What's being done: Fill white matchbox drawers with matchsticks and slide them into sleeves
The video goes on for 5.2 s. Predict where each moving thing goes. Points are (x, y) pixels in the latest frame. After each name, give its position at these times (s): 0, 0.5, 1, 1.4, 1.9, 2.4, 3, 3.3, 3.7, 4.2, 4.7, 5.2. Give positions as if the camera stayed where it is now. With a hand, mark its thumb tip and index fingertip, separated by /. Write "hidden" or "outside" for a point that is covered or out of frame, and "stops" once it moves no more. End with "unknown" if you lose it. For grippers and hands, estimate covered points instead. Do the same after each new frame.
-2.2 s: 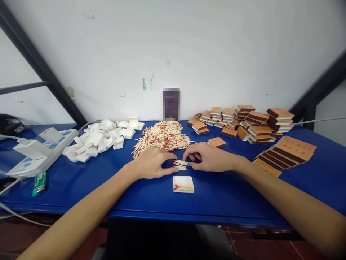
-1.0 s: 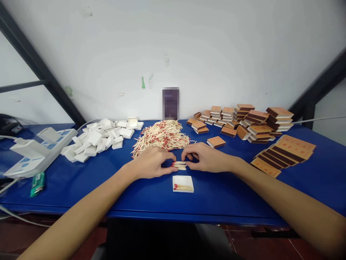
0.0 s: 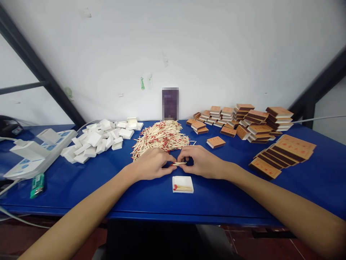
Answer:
white matchbox drawer: (183, 184) (183, 184) (183, 184) (183, 184) (179, 185) (181, 185) (181, 185) (181, 184) (182, 189) (181, 189) (179, 183) (179, 171)
small bunch of red-tipped matchsticks: (179, 164) (177, 161) (179, 178) (181, 186) (181, 186) (181, 185) hidden hidden hidden hidden hidden hidden
single red-tipped matchstick: hidden hidden hidden (179, 163) (178, 164) (180, 163) (180, 180) hidden hidden hidden hidden hidden
left hand: (175, 167)/(175, 166) (172, 165)/(172, 165) (174, 183)/(176, 180) (176, 165)/(174, 162) (174, 163)/(171, 164) (175, 163)/(173, 166) (175, 180)/(171, 177) (179, 182)/(166, 178) (180, 185)/(167, 179) (181, 196)/(173, 180) (178, 194)/(176, 178) (180, 177)/(176, 166)
right hand: (181, 166)/(179, 166) (178, 163)/(178, 165) (185, 179)/(182, 181) (185, 187)/(185, 190) (186, 187)/(183, 189) (191, 185)/(192, 188) (192, 190)/(186, 177) (187, 191)/(189, 182) (185, 184)/(184, 180) (184, 189)/(184, 182) (182, 187)/(186, 182) (181, 163)/(187, 171)

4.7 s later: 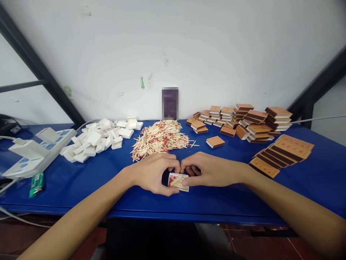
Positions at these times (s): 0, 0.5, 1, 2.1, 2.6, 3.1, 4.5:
white matchbox drawer: (179, 182) (179, 170) stops
single red-tipped matchstick: hidden hidden (177, 181) (176, 183) (186, 196) (185, 191) hidden
left hand: (177, 193)/(176, 177) (179, 177)/(176, 165) (165, 151)/(165, 152) (153, 139)/(153, 144) (148, 142)/(150, 144) (151, 143)/(151, 149) (170, 158)/(168, 159)
right hand: (182, 186)/(186, 181) (181, 163)/(187, 170) (180, 164)/(192, 173) (182, 183)/(184, 188) (196, 201)/(193, 200) (196, 195)/(194, 195) (200, 145)/(193, 141)

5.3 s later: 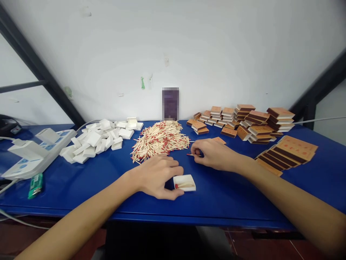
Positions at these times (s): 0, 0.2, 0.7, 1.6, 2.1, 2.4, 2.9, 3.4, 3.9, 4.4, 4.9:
white matchbox drawer: (184, 183) (185, 187) (187, 187) (185, 191) stops
few red-tipped matchsticks: (191, 155) (191, 155) (189, 157) (190, 154) (190, 154) (190, 154) (189, 154) (178, 168) (180, 165) (180, 166) (177, 171)
pair of red-tipped matchsticks: hidden hidden hidden hidden hidden hidden hidden hidden (138, 154) (148, 162) (162, 169)
left hand: (181, 193)/(175, 180) (179, 195)/(176, 180) (181, 193)/(182, 179) (167, 155)/(170, 156) (165, 157)/(167, 156) (175, 168)/(173, 167) (159, 146)/(157, 152) (152, 152)/(156, 154) (139, 153)/(139, 153) (147, 162)/(150, 161) (159, 168)/(160, 171)
right hand: (196, 156)/(197, 158) (196, 156)/(197, 158) (195, 158)/(196, 159) (195, 145)/(188, 144) (190, 144)/(187, 145) (192, 144)/(190, 146) (191, 154)/(190, 156) (181, 167)/(179, 170) (182, 166)/(180, 168) (182, 165)/(182, 168) (181, 170)/(180, 173)

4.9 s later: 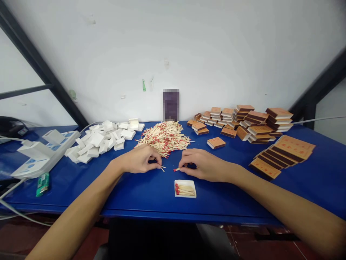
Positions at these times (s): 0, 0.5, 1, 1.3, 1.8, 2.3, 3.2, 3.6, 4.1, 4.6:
white matchbox drawer: (185, 188) (185, 188) (185, 188) (185, 188) (185, 188) (184, 184) (184, 182) (183, 181) stops
few red-tipped matchsticks: (178, 170) (176, 171) (174, 166) (174, 166) (183, 161) (185, 160) (185, 160) (185, 160) (186, 152) (186, 153)
pair of red-tipped matchsticks: (163, 168) (176, 166) hidden hidden hidden hidden hidden hidden hidden hidden
left hand: (160, 167)/(162, 170) (172, 164)/(174, 165) (163, 162)/(167, 165) (169, 173)/(172, 168) (181, 202)/(176, 184) (180, 191)/(178, 176) (180, 193)/(176, 177) (179, 190)/(176, 174) (181, 196)/(178, 171) (180, 190)/(177, 180)
right hand: (181, 169)/(180, 172) (180, 172)/(179, 174) (175, 169)/(172, 164) (176, 165)/(176, 167) (185, 162)/(186, 165) (188, 161)/(186, 163) (193, 160)/(190, 163) (191, 160)/(190, 163) (193, 153)/(192, 155) (193, 153)/(191, 156)

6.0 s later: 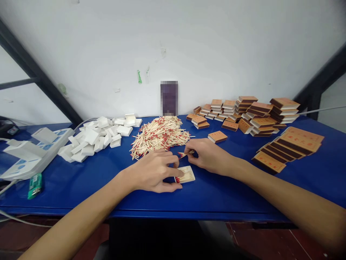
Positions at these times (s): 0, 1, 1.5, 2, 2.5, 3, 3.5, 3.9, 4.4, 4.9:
few red-tipped matchsticks: (184, 155) (184, 155) (185, 152) (196, 173) (190, 172) (181, 155) (179, 156) stops
single red-tipped matchstick: hidden hidden hidden hidden hidden hidden hidden hidden (162, 140) (176, 146)
left hand: (183, 187)/(181, 177) (183, 186)/(180, 177) (183, 185)/(180, 176) (181, 182)/(178, 173) (182, 184)/(183, 171) (147, 142)/(151, 142) (155, 156)/(157, 157) (156, 153)/(157, 154) (161, 142)/(162, 142) (175, 147)/(180, 143)
right hand: (190, 155)/(189, 158) (190, 155)/(188, 158) (191, 151)/(190, 154) (205, 170)/(200, 174) (199, 170)/(195, 173) (188, 153)/(186, 157) (186, 155)/(182, 158) (187, 155)/(187, 159) (180, 169)/(187, 173) (172, 161)/(177, 162)

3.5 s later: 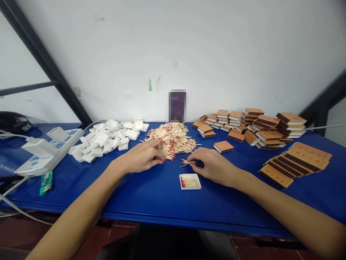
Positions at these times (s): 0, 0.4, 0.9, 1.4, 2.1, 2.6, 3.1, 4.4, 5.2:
single red-tipped matchstick: hidden hidden (171, 146) (185, 153) (184, 154) hidden hidden hidden hidden
left hand: (162, 161)/(164, 162) (164, 158)/(164, 159) (170, 148)/(171, 148) (184, 155)/(189, 151) (183, 156)/(185, 154) (171, 157)/(175, 151) (169, 158)/(169, 158) (167, 159)/(166, 158) (170, 156)/(167, 157)
right hand: (193, 163)/(188, 165) (194, 162)/(193, 166) (188, 176)/(193, 180) (180, 168)/(184, 169) (184, 161)/(185, 164) (193, 161)/(192, 163) (190, 168)/(188, 167) (191, 165)/(190, 168) (189, 164)/(185, 167)

